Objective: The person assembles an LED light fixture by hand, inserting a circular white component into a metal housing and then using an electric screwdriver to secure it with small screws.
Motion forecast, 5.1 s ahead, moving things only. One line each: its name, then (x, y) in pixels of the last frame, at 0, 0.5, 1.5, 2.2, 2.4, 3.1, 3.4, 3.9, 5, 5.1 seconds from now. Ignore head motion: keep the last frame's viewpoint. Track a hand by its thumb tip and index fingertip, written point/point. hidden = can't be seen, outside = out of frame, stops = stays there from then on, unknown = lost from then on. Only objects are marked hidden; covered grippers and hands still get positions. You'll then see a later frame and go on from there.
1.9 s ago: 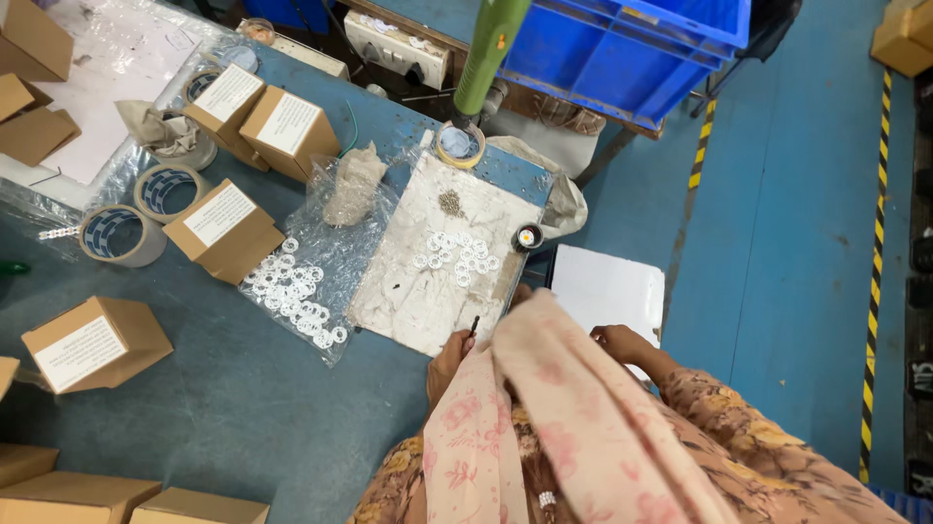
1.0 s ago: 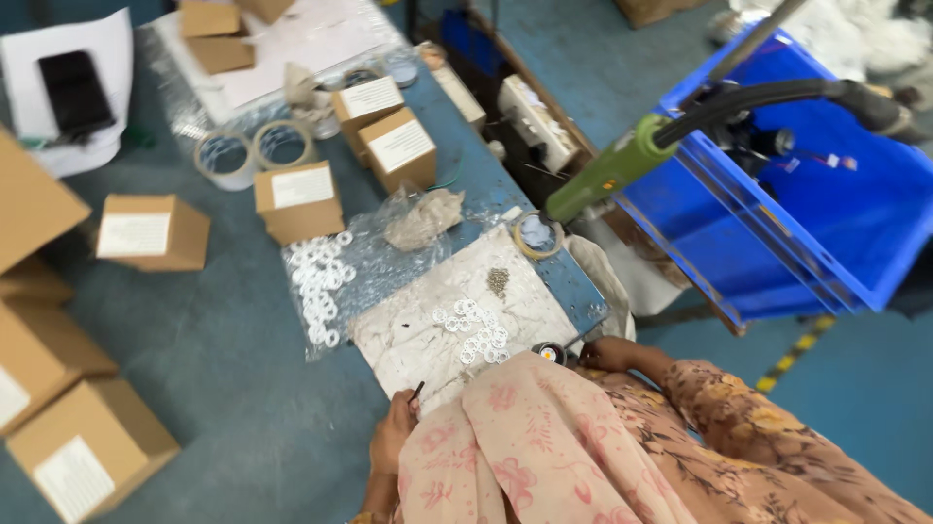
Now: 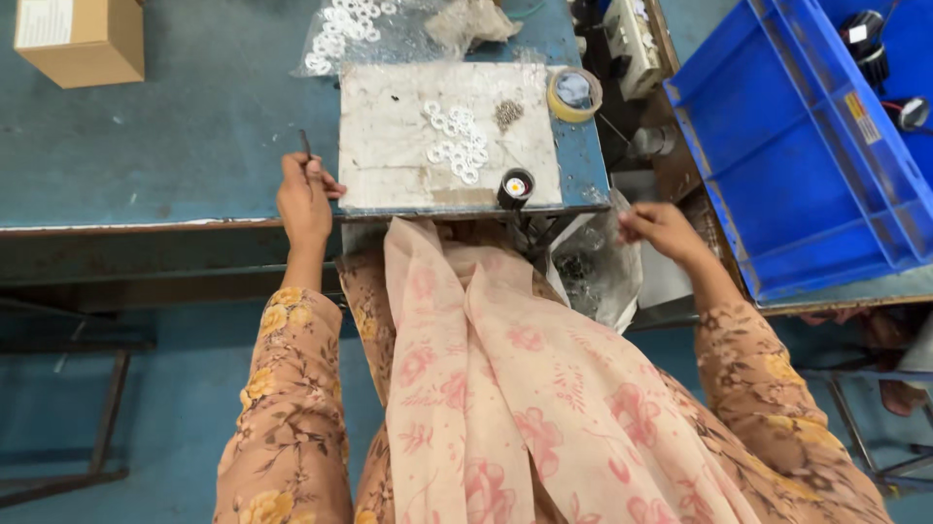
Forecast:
green electric screwdriver: outside outside outside outside outside outside (645, 19) (669, 62) (657, 116) (652, 117)
black cylindrical LED housing with cable: (515, 188) (515, 188) (515, 188) (515, 188) (515, 188) (515, 188) (515, 188) (515, 188) (525, 166) (524, 167)
thin dark screwdriver bit: (306, 146) (279, 128) (521, 152) (544, 175) (541, 176) (540, 181) (559, 172) (570, 177) (536, 153) (536, 155)
left hand: (313, 158)/(316, 161) (292, 143)/(295, 145) (513, 161)/(524, 165) (532, 186)/(544, 188) (530, 185)/(541, 187) (529, 181)/(541, 179) (553, 177)/(559, 169) (539, 245)/(507, 181) (543, 209)/(528, 185) (544, 209)/(529, 183)
right hand: (620, 214)/(621, 230) (549, 40)/(555, 17) (563, 121)/(569, 82) (573, 114)/(578, 77) (573, 114)/(581, 81) (560, 152)/(548, 92) unknown

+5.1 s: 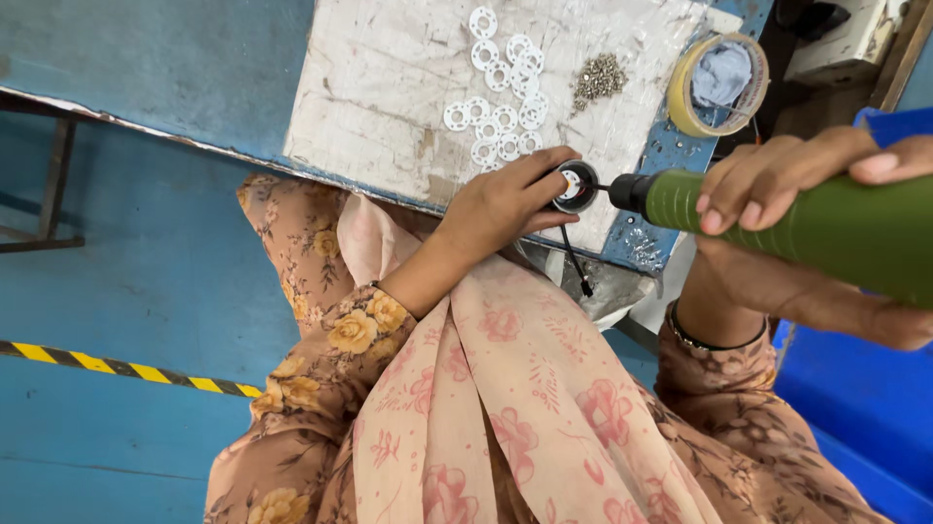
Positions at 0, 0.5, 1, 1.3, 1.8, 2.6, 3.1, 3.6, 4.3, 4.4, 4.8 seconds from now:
green electric screwdriver: (802, 226) (788, 213) (759, 199) (740, 186) (731, 190) (780, 183) (820, 128) stops
black cylindrical LED housing with cable: (573, 186) (569, 188) (558, 182) (554, 182) (555, 182) (565, 180) (570, 192) (577, 194) (569, 195) stops
thin dark screwdriver bit: (599, 188) (601, 187) (600, 183) (594, 182) (590, 183) (637, 177) (723, 137) stops
left hand: (572, 218)/(570, 175) (572, 215)/(568, 177) (572, 212)/(565, 175) (572, 212)/(564, 177) (568, 214)/(561, 180) (569, 212)/(560, 176) (557, 226)/(547, 157) (552, 231)/(553, 172) stops
right hand: outside/(872, 166) outside/(866, 169) (919, 321)/(811, 188) (903, 301)/(792, 162) (894, 316)/(775, 172) outside/(857, 182) (718, 273)/(795, 229) (530, 244)/(559, 207) stops

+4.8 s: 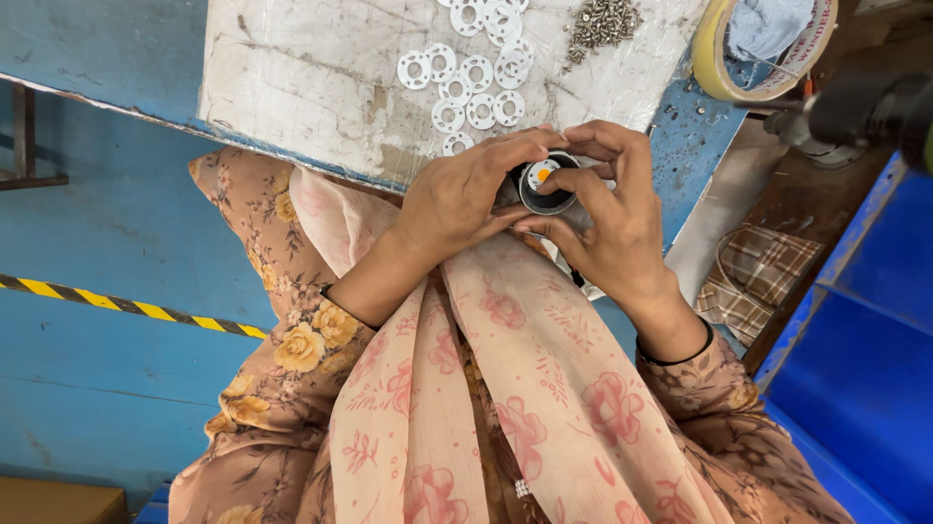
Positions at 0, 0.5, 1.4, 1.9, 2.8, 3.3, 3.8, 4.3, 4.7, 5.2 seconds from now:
green electric screwdriver: (882, 114) (882, 114) (882, 114) (882, 114) outside (918, 141) (860, 179) (853, 158) (850, 167) (855, 168)
black cylindrical LED housing with cable: (547, 182) (545, 182) (545, 178) (547, 167) (549, 145) stops
thin dark screwdriver bit: (765, 105) (765, 105) (765, 105) (765, 105) (758, 74) (636, 116) (577, 140) (580, 128) (583, 129) (591, 126)
left hand: (543, 201)/(537, 143) (542, 201)/(536, 141) (543, 202)/(533, 139) (542, 206)/(540, 120) (572, 33)/(563, 11) (538, 89)/(536, 77) (536, 118)/(549, 97) (539, 121)/(550, 100) (543, 124)/(551, 99) (541, 189)/(516, 119)
right hand: (520, 221)/(551, 181) (519, 219)/(550, 183) (524, 217)/(552, 178) (530, 218)/(565, 172) outside outside outside outside outside outside

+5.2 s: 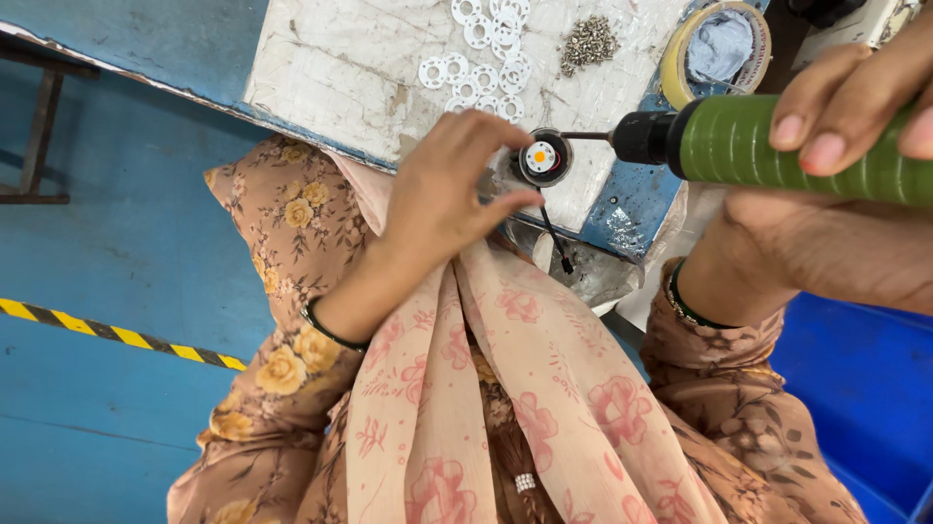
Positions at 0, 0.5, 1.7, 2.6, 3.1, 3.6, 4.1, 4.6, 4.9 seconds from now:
green electric screwdriver: (790, 146) (771, 169) (762, 192) (761, 177) (757, 163) (739, 149) (724, 117) (707, 107) (699, 122)
thin dark screwdriver bit: (588, 135) (578, 157) (582, 166) (567, 150) (566, 138) (555, 137) (569, 136) (561, 136) (556, 141)
left hand: (539, 200)/(522, 136) (525, 197)/(536, 164) (516, 171)/(536, 161) (499, 180)/(528, 166) (506, 188)/(537, 165) (507, 185)/(539, 161) (514, 164)/(541, 150) (553, 194)/(532, 107) (556, 193)/(539, 116)
right hand: outside/(911, 152) outside/(837, 168) outside/(851, 205) (809, 246)/(793, 189) (842, 230)/(792, 215) (885, 278)/(780, 194) (932, 207)/(796, 118) (881, 183)/(755, 81) (892, 211)/(767, 43)

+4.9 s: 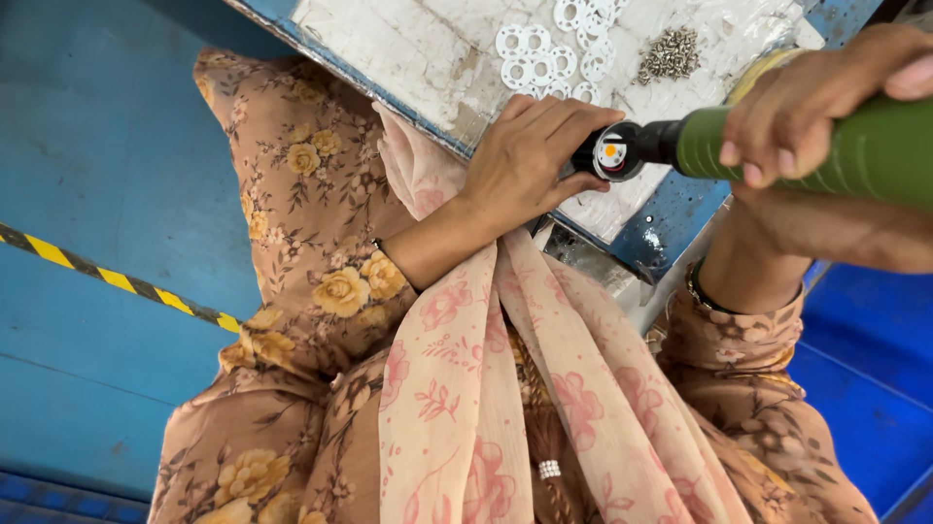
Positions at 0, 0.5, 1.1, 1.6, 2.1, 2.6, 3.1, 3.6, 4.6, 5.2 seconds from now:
green electric screwdriver: (802, 146) (838, 194) (840, 179) (836, 164) (830, 205) (814, 193) (804, 169) (789, 253) (838, 237) (829, 271)
black cylindrical LED housing with cable: (611, 151) (606, 149) (612, 150) (596, 154) (604, 172) (603, 167) (603, 167) (595, 204) (602, 174) (601, 179)
thin dark screwdriver bit: (627, 141) (646, 167) (635, 148) (646, 150) (648, 170) (633, 162) (634, 158) (635, 214) (644, 198) (624, 198)
left hand: (601, 193)/(612, 114) (597, 187)/(611, 108) (598, 186)/(616, 109) (563, 179)/(616, 125) (577, 224)/(603, 160) (603, 201)/(612, 128) (602, 199)/(615, 127) (594, 189)/(592, 160) (591, 235)/(609, 131) (592, 217)/(617, 141)
right hand: outside/(892, 87) outside outside outside/(918, 155) outside/(876, 213) outside/(860, 201) outside/(864, 170) (874, 309)/(865, 321) outside/(920, 233) outside/(875, 245)

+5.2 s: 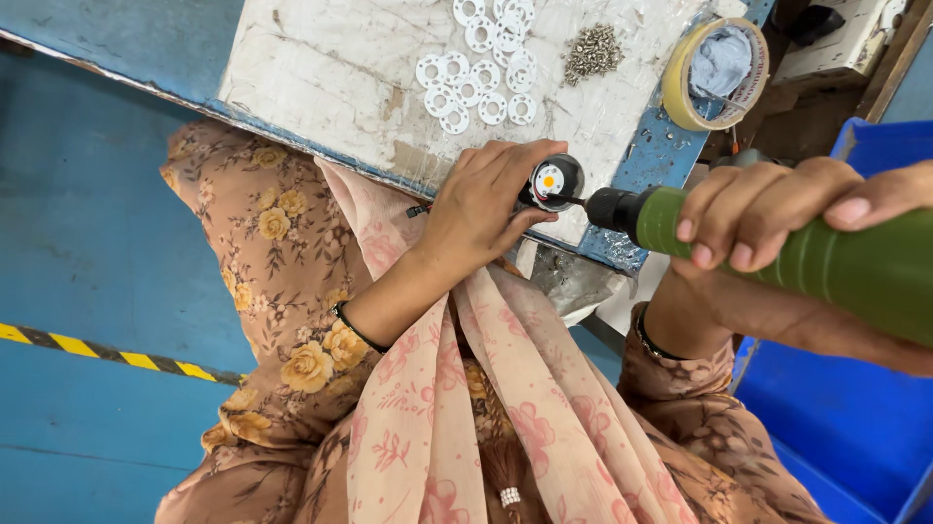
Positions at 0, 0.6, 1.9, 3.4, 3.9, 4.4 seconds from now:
green electric screwdriver: (787, 247) (768, 231) (791, 147) outside (918, 186) (931, 181)
black cylindrical LED housing with cable: (553, 182) (552, 183) (571, 206) (618, 305) (611, 237) (562, 219)
thin dark screwdriver bit: (573, 201) (570, 198) (582, 189) hidden hidden (600, 284)
left hand: (553, 221)/(559, 142) (552, 222)/(557, 142) (593, 244)/(605, 184) (660, 423)/(611, 315) (661, 321)/(616, 218) (571, 177)/(590, 130)
right hand: outside/(824, 218) outside/(826, 194) outside/(875, 115) (814, 200)/(818, 283) (808, 141)/(793, 182) (781, 170)/(810, 156)

